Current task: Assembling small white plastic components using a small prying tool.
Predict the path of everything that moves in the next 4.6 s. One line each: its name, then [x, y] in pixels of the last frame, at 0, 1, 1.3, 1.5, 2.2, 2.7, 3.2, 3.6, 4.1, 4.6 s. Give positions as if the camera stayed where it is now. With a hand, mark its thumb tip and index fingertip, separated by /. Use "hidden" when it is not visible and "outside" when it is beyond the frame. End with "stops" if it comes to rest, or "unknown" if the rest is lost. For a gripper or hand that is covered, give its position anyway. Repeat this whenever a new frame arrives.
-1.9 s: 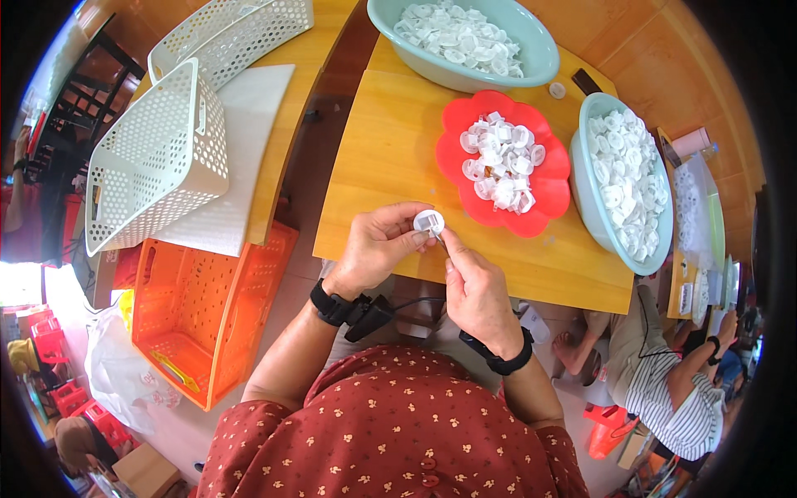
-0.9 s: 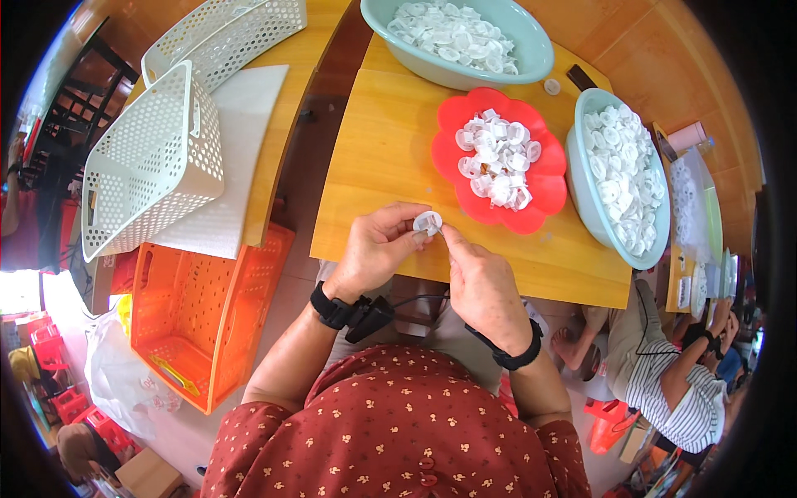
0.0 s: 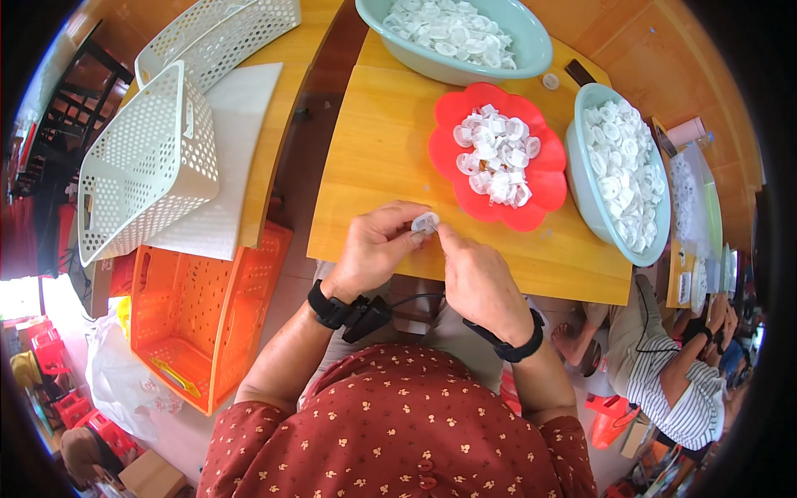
right hand: [451, 262]/[444, 229] [435, 263]/[437, 223] [432, 269]/[437, 225] [442, 267]/[441, 227] [455, 260]/[446, 223] [457, 264]/[448, 222] [454, 262]/[455, 241] [464, 266]/[459, 231] [457, 261]/[453, 233] [452, 256]/[448, 240]

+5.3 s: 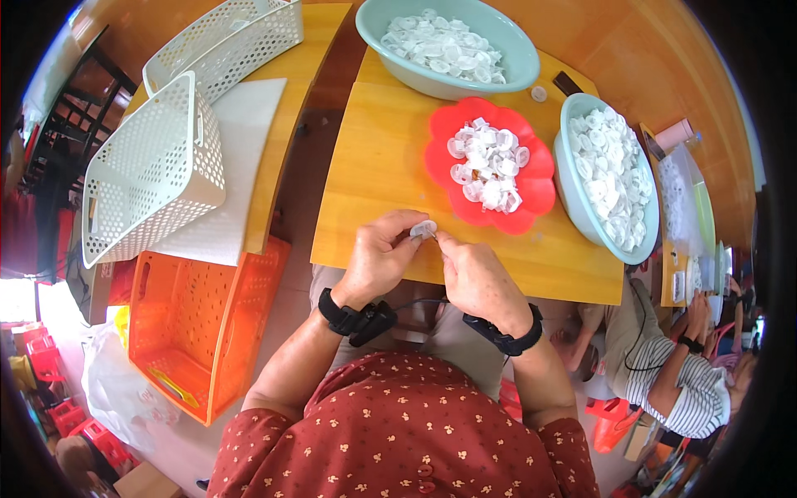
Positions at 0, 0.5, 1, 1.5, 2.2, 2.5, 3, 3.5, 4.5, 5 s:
small purple-handled prying tool: [436, 238] [435, 237] [460, 243] [531, 121] [547, 245] [545, 240] [544, 243] [543, 242] [550, 238] [455, 239]
round white plastic component: [460, 173] [460, 173] [460, 173] [460, 173] [460, 173] [460, 173] hidden hidden [437, 211] [424, 248]
left hand: [422, 237]/[427, 219] [428, 234]/[429, 217] [429, 250]/[438, 230] [415, 242]/[419, 218] [407, 234]/[411, 216] [420, 225]/[420, 204] [461, 191]/[461, 186] [455, 185]/[457, 187] [421, 202]/[430, 203] [399, 234]/[416, 230]
right hand: [450, 259]/[438, 235] [446, 265]/[444, 240] [444, 248]/[458, 252] [506, 111]/[497, 118] [535, 240]/[536, 231] [536, 241]/[540, 234] [536, 242]/[539, 237] [535, 243]/[538, 237] [539, 239]/[540, 238] [440, 251]/[443, 249]

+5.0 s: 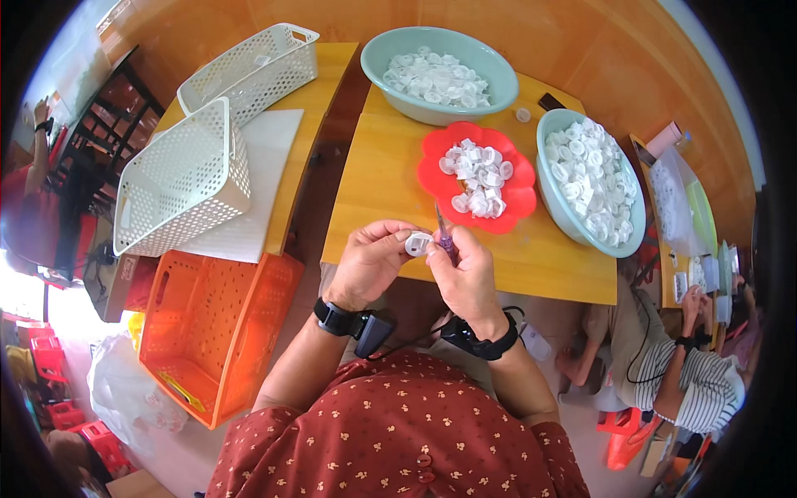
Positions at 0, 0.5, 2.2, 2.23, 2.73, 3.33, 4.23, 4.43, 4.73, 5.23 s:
small purple-handled prying tool: [445, 235] [432, 230] [418, 239] [418, 239] [422, 238] [417, 234] [421, 248] [422, 249] [414, 243] [424, 245]
round white plastic component: [418, 244] [411, 238] [404, 226] stops
left hand: [397, 232]/[411, 228] [408, 247]/[413, 225] [401, 235]/[408, 219] [402, 235]/[409, 220] [401, 233]/[406, 216] [404, 238]/[407, 221] stops
right hand: [431, 245]/[435, 244] [422, 236]/[428, 236] [431, 251]/[419, 228] [431, 251]/[419, 228] [434, 253]/[424, 232] [438, 259]/[425, 232] [425, 259]/[417, 241] [424, 260]/[416, 242] [420, 264]/[416, 229] [434, 265]/[427, 237]

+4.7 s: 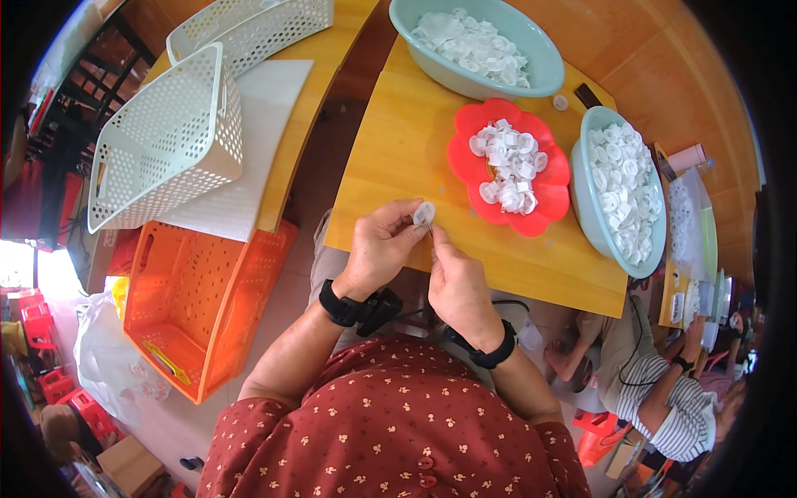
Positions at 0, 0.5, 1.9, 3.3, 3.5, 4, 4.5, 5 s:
small purple-handled prying tool: [432, 233] [444, 236] [441, 228] [455, 234] [467, 233] [478, 234] [479, 237] [465, 237]
round white plastic component: hidden hidden hidden hidden hidden hidden [443, 200] [432, 238]
left hand: [424, 226]/[425, 205] [424, 228]/[424, 202] [422, 226]/[427, 205] [512, 68]/[491, 56] [478, 158]/[473, 150] [477, 182]/[486, 179] [439, 213]/[438, 206] [429, 244]/[431, 222]
right hand: [437, 257]/[437, 218] [452, 260]/[448, 228] [461, 266]/[456, 227] [458, 254]/[460, 236] [466, 250]/[464, 233] [476, 250]/[470, 239] [476, 250]/[472, 240] [448, 249]/[449, 251]

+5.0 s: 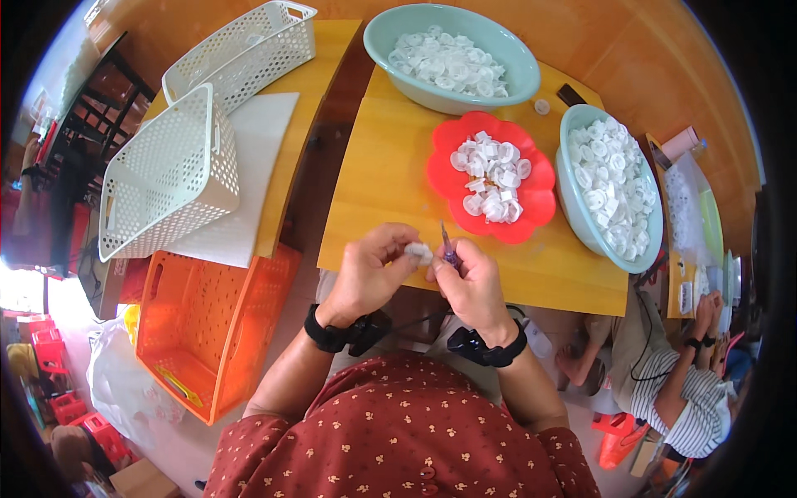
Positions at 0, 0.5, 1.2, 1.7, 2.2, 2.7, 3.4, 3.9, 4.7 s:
small purple-handled prying tool: [450, 250] [440, 232] [422, 250] [421, 246] [427, 247] [423, 241] [427, 248] [420, 246] hidden
round white plastic component: [418, 254] [417, 234] stops
left hand: [417, 260]/[417, 239] [413, 251]/[420, 227] [400, 240]/[405, 220] [400, 239]/[406, 220] [403, 238]/[409, 221] [406, 240]/[412, 224] [406, 237]/[409, 220] [408, 242]/[408, 223] [408, 245]/[409, 227]
right hand: [434, 263]/[436, 266] [428, 240]/[422, 246] [432, 271]/[424, 238] [436, 269]/[424, 233] [438, 267]/[427, 239] [443, 269]/[433, 239] [434, 266]/[424, 238] [427, 271]/[422, 235] [441, 278]/[426, 237]

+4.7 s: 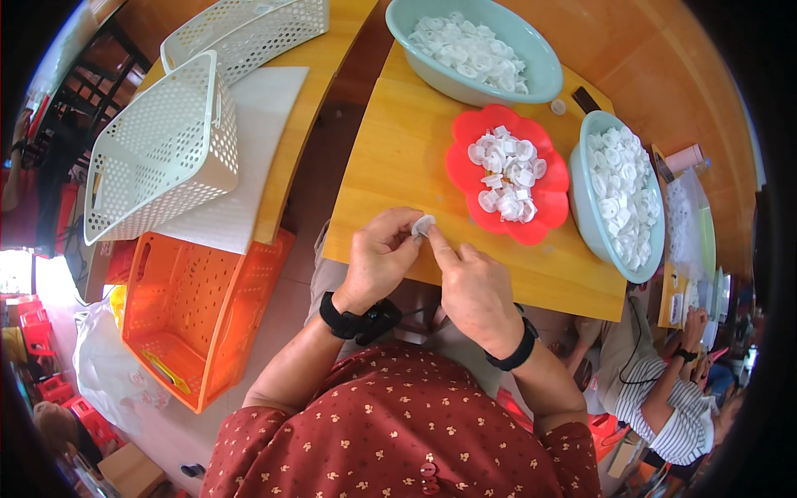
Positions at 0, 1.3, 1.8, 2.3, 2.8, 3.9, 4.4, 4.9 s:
small purple-handled prying tool: hidden [431, 234] [433, 234] [434, 238] [433, 243] [454, 247] [467, 249] [469, 246]
round white plastic component: [423, 225] [422, 225] [419, 224] [416, 227] [418, 225] [501, 115] hidden hidden
left hand: [417, 236]/[420, 217] [418, 237]/[424, 218] [416, 235]/[420, 214] [410, 236]/[417, 214] [413, 235]/[420, 214] [492, 121]/[484, 84] [478, 195]/[488, 190] [470, 194]/[469, 181]
right hand: [451, 273]/[438, 230] [458, 271]/[448, 231] [447, 268]/[443, 233] [444, 258]/[432, 233] [438, 264]/[431, 242] [459, 262]/[455, 247] [467, 260]/[462, 248] [469, 261]/[463, 249]

